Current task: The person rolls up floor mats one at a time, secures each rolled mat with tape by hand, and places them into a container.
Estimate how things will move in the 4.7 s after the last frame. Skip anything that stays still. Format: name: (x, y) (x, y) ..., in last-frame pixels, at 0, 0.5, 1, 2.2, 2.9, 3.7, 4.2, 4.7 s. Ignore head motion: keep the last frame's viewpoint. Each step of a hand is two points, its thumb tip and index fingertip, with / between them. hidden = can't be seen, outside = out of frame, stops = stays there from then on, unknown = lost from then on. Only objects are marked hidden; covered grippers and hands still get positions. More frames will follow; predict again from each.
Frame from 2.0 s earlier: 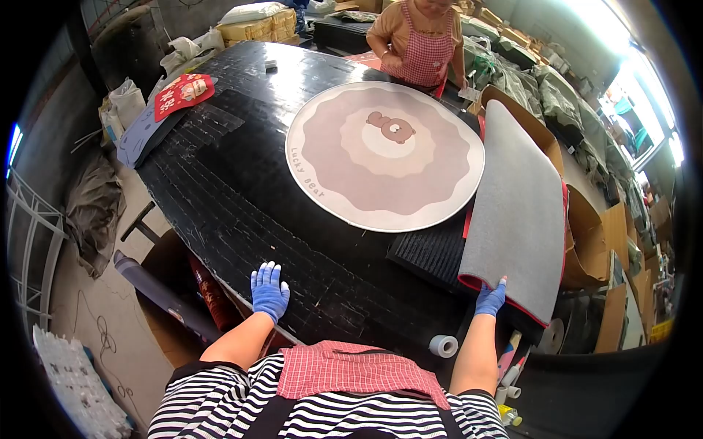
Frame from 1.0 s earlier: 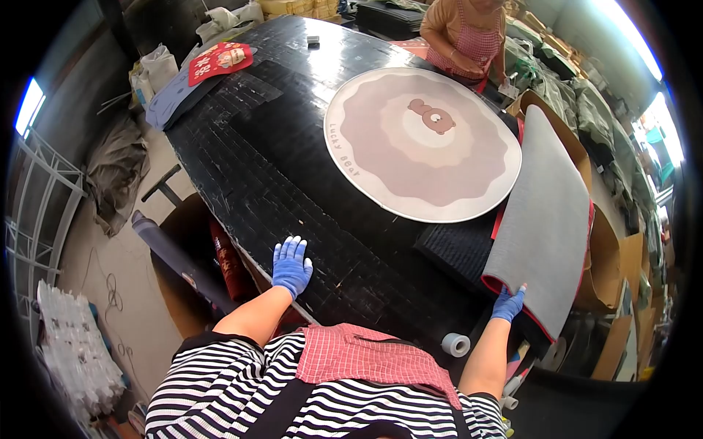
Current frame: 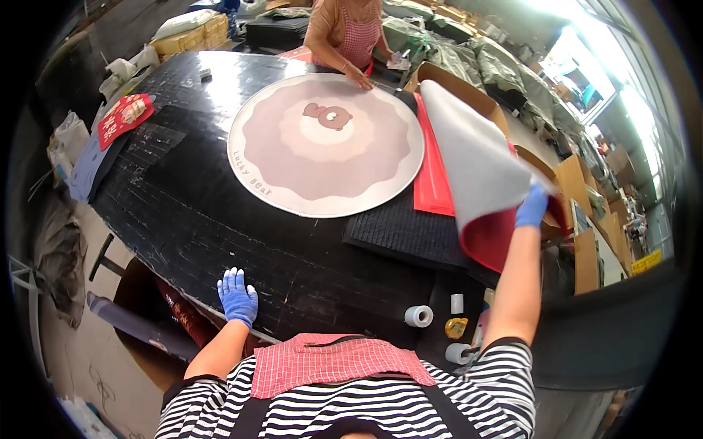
red patterned floor mat with gray backing: (481, 176) (391, 165) (331, 213) (368, 214) (320, 196) (147, 125) (232, 212) (256, 212)
left hand: (250, 288)/(239, 271) (238, 276)/(238, 267) (170, 293)/(193, 281) (191, 303)/(201, 299) (274, 300)/(268, 266) (289, 277)/(317, 237) (183, 334)/(199, 329) (151, 351)/(161, 335)
right hand: (531, 175)/(525, 168) (324, 284)/(310, 273) (387, 317)/(385, 303) (481, 291)/(473, 285) unknown

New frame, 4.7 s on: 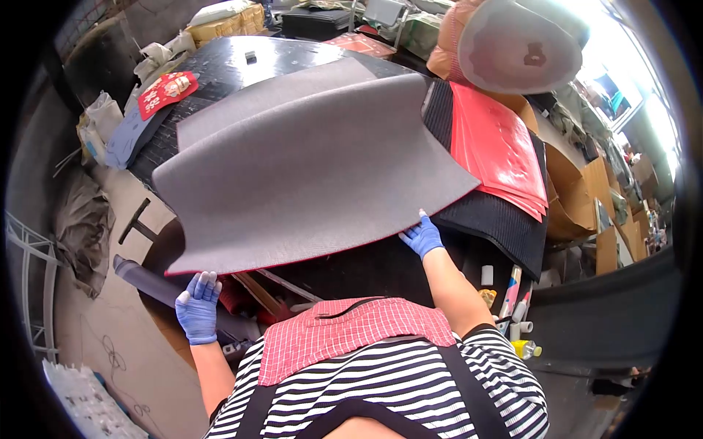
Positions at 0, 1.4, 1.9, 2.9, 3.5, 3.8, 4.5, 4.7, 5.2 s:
red patterned floor mat with gray backing: (313, 165) (338, 145) (344, 162) (276, 186) (289, 175) (289, 168) (295, 168) (302, 174) (299, 165)
left hand: (187, 293)/(202, 277) (336, 212)/(339, 199) (312, 258)/(310, 255) (280, 279)/(279, 261) (288, 266)/(280, 264) (308, 260)/(293, 259) (299, 263)/(287, 256) (310, 272)/(317, 252) (310, 270)/(316, 250)
right hand: (421, 209)/(415, 214) (409, 233)/(402, 236) (393, 236)/(384, 241) (312, 271)/(309, 253) (310, 262)/(319, 261) (324, 264)/(332, 255) (340, 258)/(353, 257) (343, 259)/(356, 257) (380, 253)/(397, 252)

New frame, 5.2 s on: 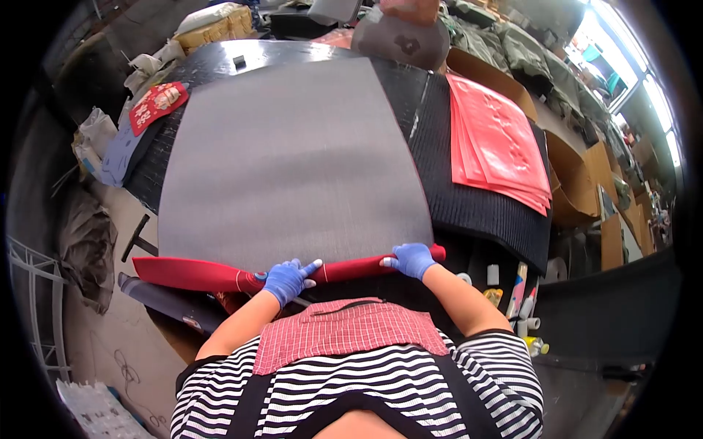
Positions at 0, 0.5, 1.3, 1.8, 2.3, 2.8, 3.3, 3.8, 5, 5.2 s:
red patterned floor mat with gray backing: (294, 176) (286, 175) (267, 209) (269, 203) (272, 193) (269, 205) (257, 211) (251, 218) (256, 204) (245, 202)
left hand: (314, 283)/(318, 261) (313, 282)/(317, 260) (267, 281)/(253, 270) (269, 272)/(257, 274) (270, 271)/(257, 266) (271, 288)/(259, 266) (221, 284)/(211, 273) (213, 277)/(204, 283) (221, 283)/(216, 270) (201, 263)/(200, 257)
right hand: (383, 262)/(400, 258) (398, 255)/(415, 248) (366, 262)/(370, 238) (365, 268)/(365, 245) (362, 275)/(357, 254) (363, 271)/(358, 253) (367, 273)/(358, 253) (368, 273)/(361, 252) (365, 273)/(358, 253) (346, 263)/(341, 243)

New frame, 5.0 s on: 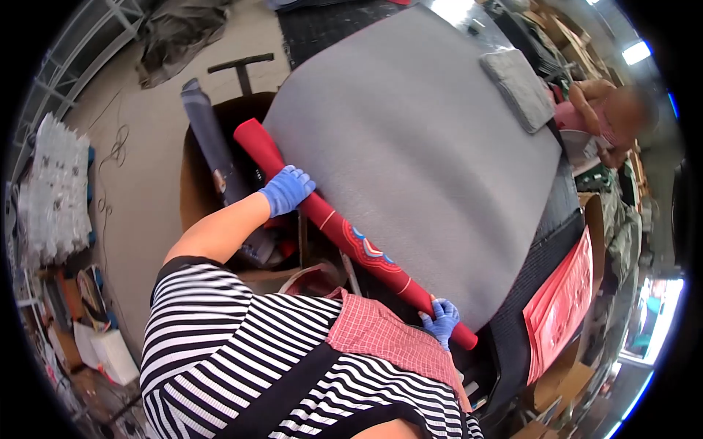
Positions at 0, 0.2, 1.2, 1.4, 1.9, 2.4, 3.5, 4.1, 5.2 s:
red patterned floor mat with gray backing: (406, 176) (404, 166) (404, 168) (402, 172) (450, 182) (457, 175) (401, 152) (401, 148) (456, 138)
left hand: (300, 199)/(308, 185) (303, 167)/(308, 162) (340, 171)/(334, 168) (344, 189)/(336, 179) (341, 199)/(342, 178) (361, 172)/(349, 160) (311, 143)/(284, 128) (312, 158)/(309, 130) (391, 162)/(405, 138)
right hand: (420, 315)/(432, 298) (419, 298)/(433, 282) (452, 283)/(460, 269) (453, 284)/(462, 269) (461, 273)/(469, 267) (474, 251)/(480, 252) (478, 235)/(478, 241) (476, 235)/(478, 242) (469, 210)/(476, 202)

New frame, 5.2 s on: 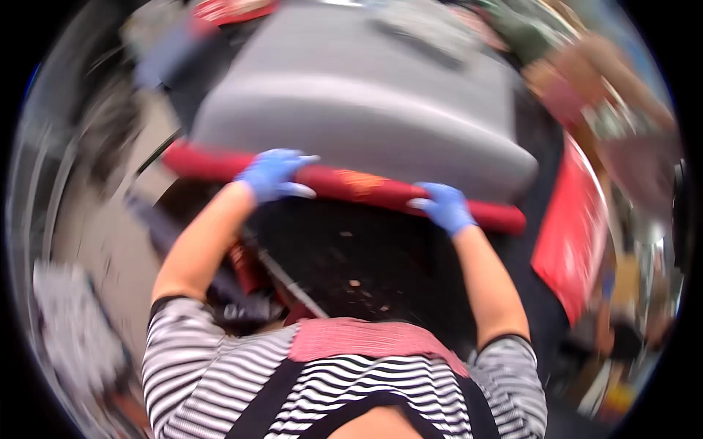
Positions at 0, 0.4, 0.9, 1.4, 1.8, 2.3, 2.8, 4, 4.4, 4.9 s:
red patterned floor mat with gray backing: (357, 132) (339, 148) (325, 188) (360, 165) (341, 220) (338, 194) (400, 167) (405, 162) (412, 250) (412, 226)
left hand: (300, 198)/(304, 164) (297, 205)/(296, 180) (304, 255)/(313, 211) (320, 221)/(335, 185) (302, 276)/(315, 255) (326, 245)/(337, 217) (349, 199)/(363, 159) (376, 185)/(388, 141) (371, 278)/(384, 237) (368, 248)/(388, 199)
right hand: (411, 203)/(417, 187) (408, 208)/(413, 200) (389, 262)/(393, 237) (393, 234)/(401, 204) (374, 302)/(384, 268) (376, 251)/(385, 218) (390, 195)/(405, 167) (417, 147)/(422, 154) (417, 268)/(429, 253) (433, 206)/(435, 218)

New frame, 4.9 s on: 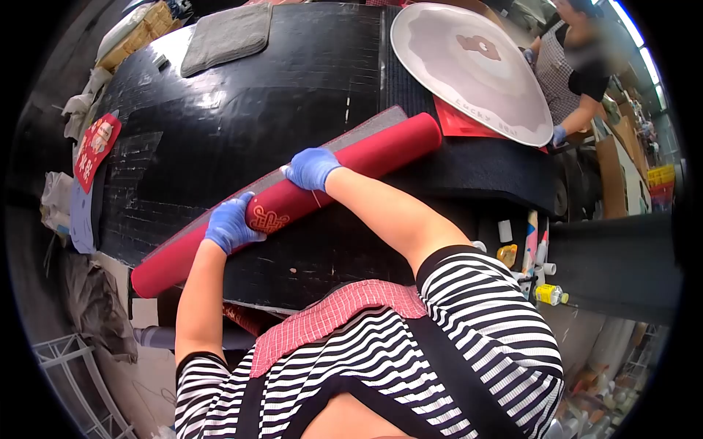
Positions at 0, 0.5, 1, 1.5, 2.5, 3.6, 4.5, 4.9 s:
red patterned floor mat with gray backing: (286, 198) (274, 242) (277, 240) (296, 228) (295, 235) (302, 231) (266, 250) (285, 250)
roll of clear wrapping tape: (479, 247) (479, 247) (479, 247) (479, 247) (479, 247) (412, 212) (277, 197) (295, 252)
left hand: (264, 240)/(253, 195) (280, 266)/(262, 232) (149, 296)/(161, 294) (166, 281)/(161, 272) (276, 275)/(253, 232) (276, 274)/(253, 233) (252, 219)/(250, 222) (272, 240)/(271, 238)
right hand: (285, 170)/(304, 175) (445, 138)/(443, 130) (435, 137)/(432, 137) (431, 138)/(435, 139) outside (407, 218)/(397, 210) (273, 193)/(268, 192) (286, 238)/(276, 229)

